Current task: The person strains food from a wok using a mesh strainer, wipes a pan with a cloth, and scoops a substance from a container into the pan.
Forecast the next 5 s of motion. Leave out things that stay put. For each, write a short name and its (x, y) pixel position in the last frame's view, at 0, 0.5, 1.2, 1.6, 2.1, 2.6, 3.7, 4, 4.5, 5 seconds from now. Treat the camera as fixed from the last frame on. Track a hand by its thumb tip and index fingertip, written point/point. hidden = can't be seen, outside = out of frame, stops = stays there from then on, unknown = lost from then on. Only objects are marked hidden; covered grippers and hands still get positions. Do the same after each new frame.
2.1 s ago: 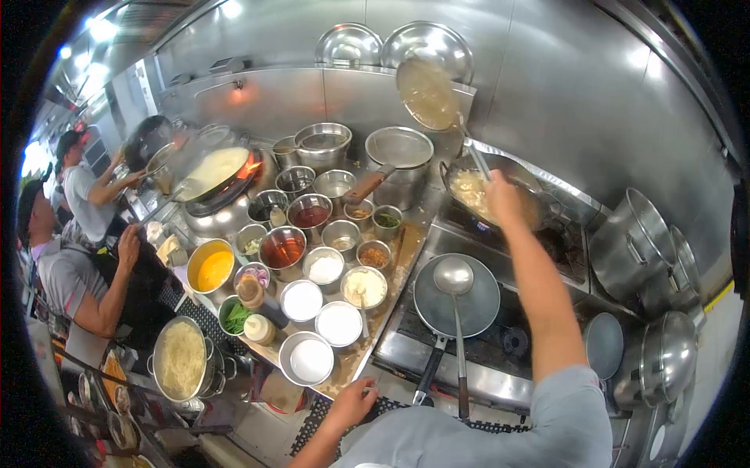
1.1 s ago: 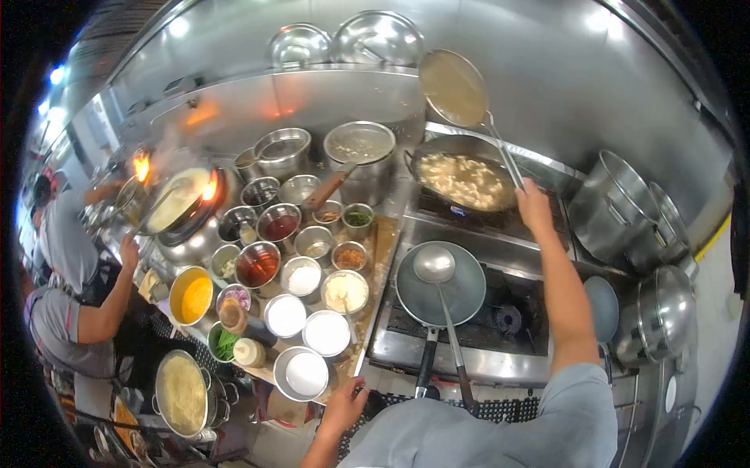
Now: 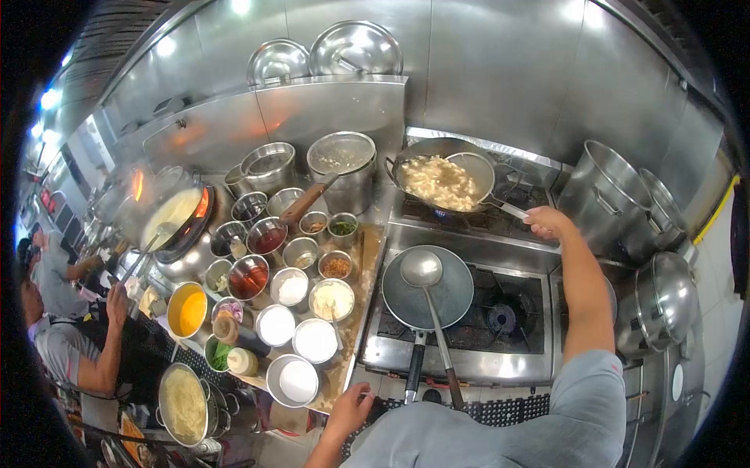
round mesh strainer with metal handle: (469, 178) (450, 169) (439, 154) (447, 147) (435, 171) (438, 174) (490, 168) (468, 177) (452, 171) (440, 152)
left hand: (372, 394)/(366, 384) (376, 393)/(370, 382) (379, 387)/(375, 379) (381, 385)/(375, 375) (394, 385)/(389, 373) (392, 389)/(388, 378) (383, 392)/(378, 383) stops
right hand: (527, 218)/(528, 211) (516, 210)/(516, 203) (537, 196)/(533, 183) (560, 196)/(556, 180) (532, 211)/(527, 196) (532, 218)/(527, 205) (536, 218)/(535, 215) (519, 220)/(521, 219) (505, 212)/(508, 217) (521, 203)/(520, 199)

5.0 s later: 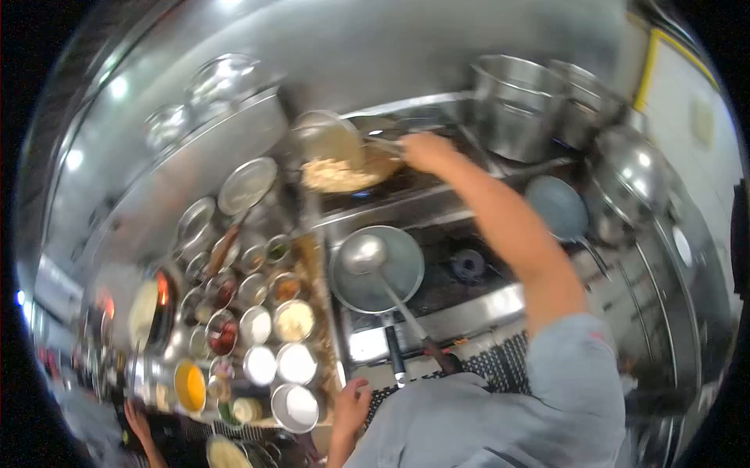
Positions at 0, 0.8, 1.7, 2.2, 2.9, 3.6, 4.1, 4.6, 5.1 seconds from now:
round mesh strainer with metal handle: (328, 140) (329, 152) (346, 122) (304, 124) (243, 186) stops
left hand: (364, 388)/(360, 381) (374, 386)/(369, 375) (360, 390)/(355, 381) (351, 393)/(346, 384) (344, 409)/(338, 401) outside outside outside outside
right hand: (407, 153)/(406, 149) (410, 160)/(406, 154) (424, 150)/(422, 137) (341, 184)/(343, 182) (269, 280)/(268, 286) (387, 407)/(377, 401) outside outside (525, 388)/(531, 388)

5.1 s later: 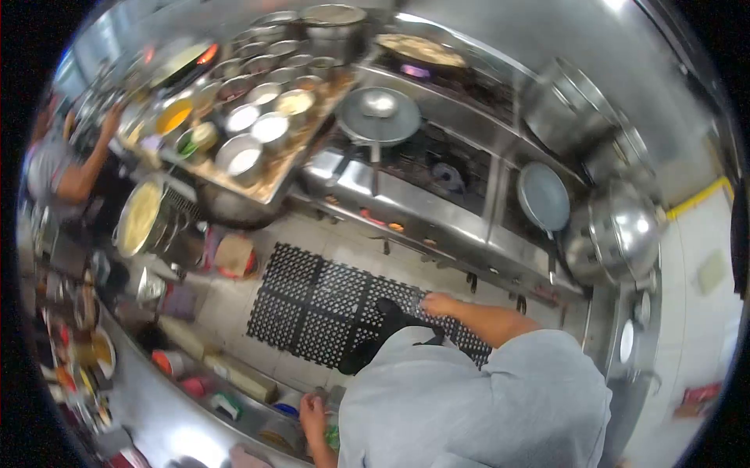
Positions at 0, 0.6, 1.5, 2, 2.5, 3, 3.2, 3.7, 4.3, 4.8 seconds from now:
gray frying pan with black handle: (543, 197) (544, 198) (424, 233) (373, 411) outside outside outside outside outside outside
left hand: (318, 396)/(312, 390) (449, 291)/(441, 289) (450, 393)/(439, 387) (430, 443)/(445, 428) outside outside outside outside outside outside
right hand: (419, 301)/(423, 308) (559, 255)/(550, 261) (514, 302)/(512, 285) (434, 440)/(440, 438) outside outside outside outside outside outside

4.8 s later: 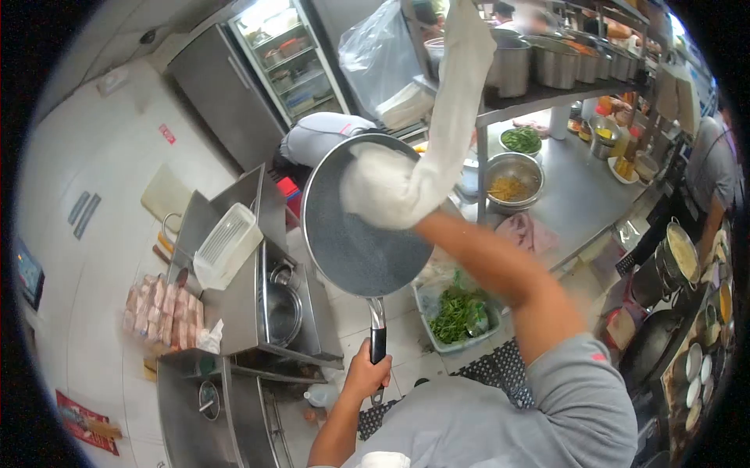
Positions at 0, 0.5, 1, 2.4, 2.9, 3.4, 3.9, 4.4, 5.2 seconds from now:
gray frying pan with black handle: (369, 215) (342, 212) (395, 218) hidden hidden hidden hidden hidden hidden
long white cloth: (451, 123) (477, 125) (461, 145) stops
left hand: (388, 353)/(382, 348) (357, 341)/(350, 339) (357, 353)/(356, 345) outside outside (661, 419)/(646, 430) (640, 467)/(643, 462) outside (576, 428)/(575, 422)
right hand: (354, 216)/(350, 204) (466, 248)/(471, 238) (363, 261)/(375, 222) outside outside outside/(638, 461) outside outside (642, 394)/(660, 379)

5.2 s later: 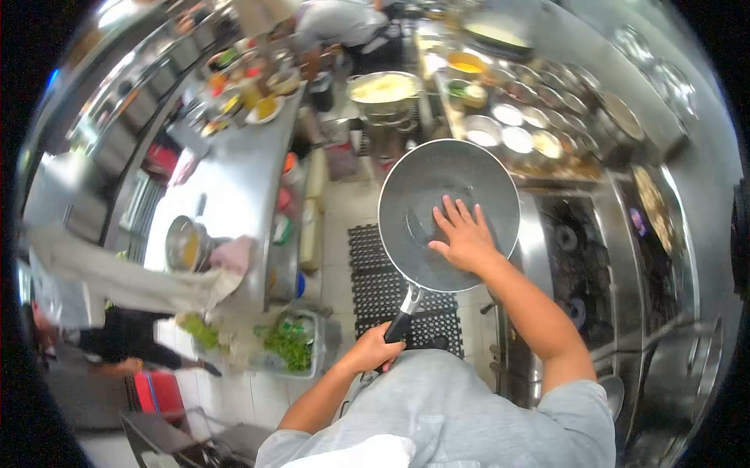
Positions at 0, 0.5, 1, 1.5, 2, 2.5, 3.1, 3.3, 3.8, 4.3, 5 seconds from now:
deep gray wok pan with black handle: (449, 215) (293, 240) (266, 274) (293, 236) (327, 212) (539, 230) (583, 221) (557, 221) (306, 251) (189, 409) (160, 372)
long white cloth: (129, 281) (129, 281) (129, 281) (129, 281) (129, 281) (129, 281) (129, 281) (129, 281) (129, 281) (129, 281) (121, 320)
left hand: (404, 344)/(398, 340) (290, 371)/(286, 369) (292, 381)/(292, 380) (289, 350)/(279, 347) (293, 326)/(287, 324) (480, 277)/(473, 276) (550, 245)/(545, 248) (508, 242)/(499, 246) (323, 370)/(319, 367) (281, 454)/(279, 455) (265, 416)/(268, 421)
right hand: (433, 240)/(438, 206) (284, 273)/(275, 241) (297, 239)/(295, 225) (407, 307)/(411, 301) (412, 311)/(417, 307) (458, 320)/(459, 319) (484, 315)/(482, 318) (480, 302)/(479, 304) (423, 287)/(425, 290) (163, 300)/(160, 284) (171, 420)/(159, 418)

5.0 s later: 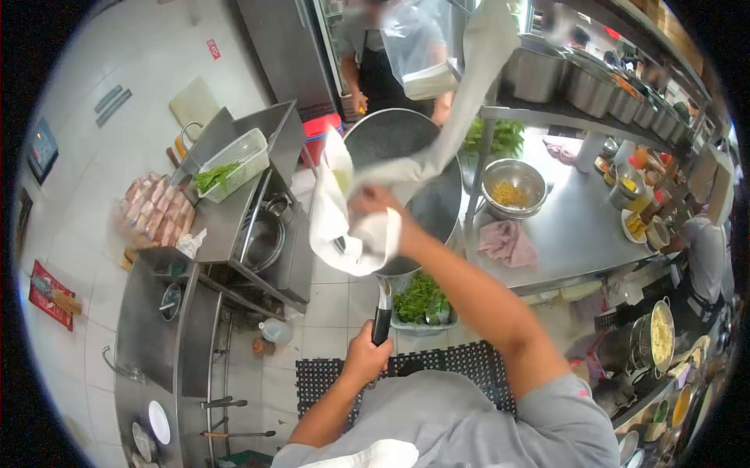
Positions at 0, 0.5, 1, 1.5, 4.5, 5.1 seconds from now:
deep gray wok pan with black handle: (398, 191) (389, 196) (395, 198) (324, 152) hidden hidden
long white cloth: (451, 140) (452, 128) (420, 111) (424, 192) stops
blue container: (485, 302) (485, 302) (485, 302) (485, 302) hidden (519, 328)
left hand: (391, 336)/(382, 337) (384, 344)/(377, 341) (384, 340)/(375, 339) (394, 308)/(386, 303) (381, 377)/(378, 383) (441, 351)/(437, 356)
right hand: (356, 221)/(350, 200) (403, 231)/(396, 226) (436, 218)/(431, 210) (503, 341)/(504, 335) (481, 312)/(482, 317) (521, 335)/(521, 339)

